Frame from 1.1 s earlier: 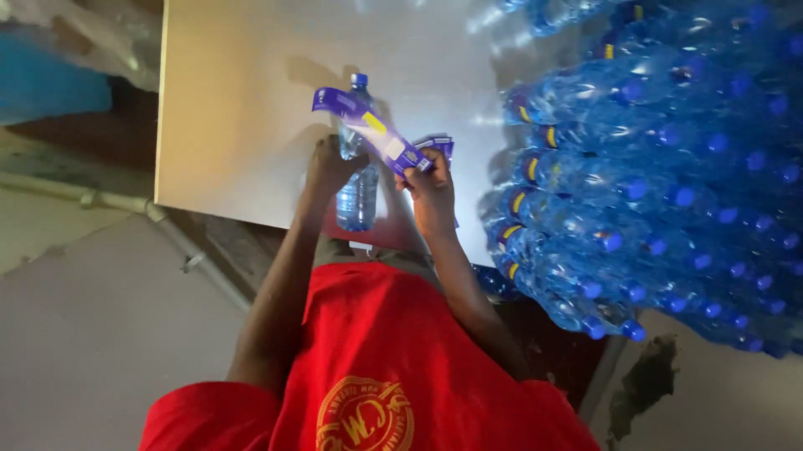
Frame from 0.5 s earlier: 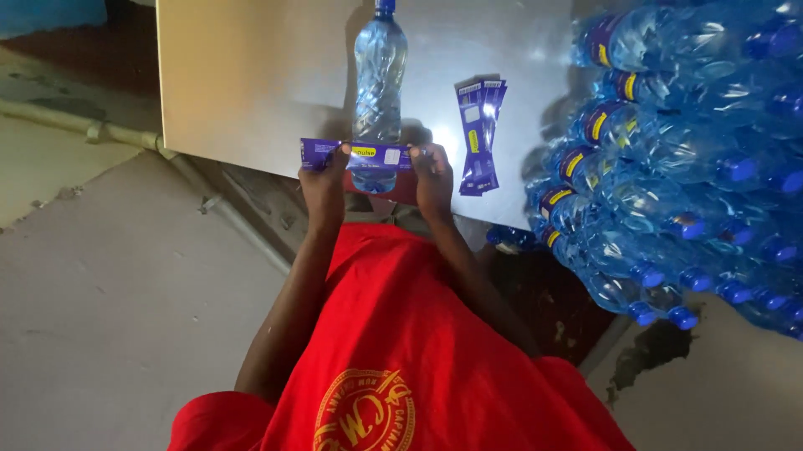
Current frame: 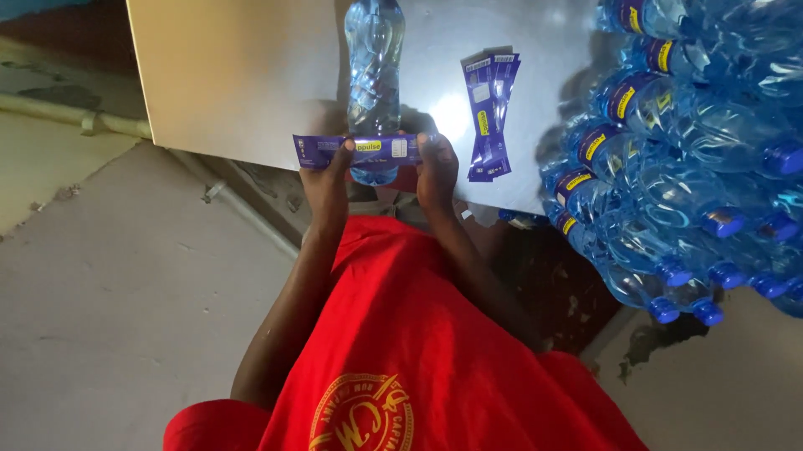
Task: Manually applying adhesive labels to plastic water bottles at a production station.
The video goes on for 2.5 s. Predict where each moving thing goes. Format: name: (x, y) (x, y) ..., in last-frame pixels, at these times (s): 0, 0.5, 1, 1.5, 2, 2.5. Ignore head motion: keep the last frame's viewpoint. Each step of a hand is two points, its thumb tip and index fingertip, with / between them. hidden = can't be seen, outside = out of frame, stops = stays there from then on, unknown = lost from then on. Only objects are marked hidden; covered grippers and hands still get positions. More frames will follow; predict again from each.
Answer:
clear plastic water bottle with blue cap: (374, 80) (375, 84) (346, 85) (354, 87) (387, 83) (510, 130)
purple and yellow adhesive label: (365, 149) (363, 147) (343, 143) (335, 141) (358, 173) (447, 209)
left hand: (357, 142)/(346, 138) (355, 135)/(342, 135) (325, 132)/(335, 133) (319, 130)/(322, 136) (320, 162)/(292, 135) (483, 240)/(482, 138)
right hand: (418, 131)/(425, 131) (408, 122)/(410, 115) (390, 121)/(369, 123) (357, 80)/(363, 63) (393, 71)/(376, 24) (493, 173)/(502, 100)

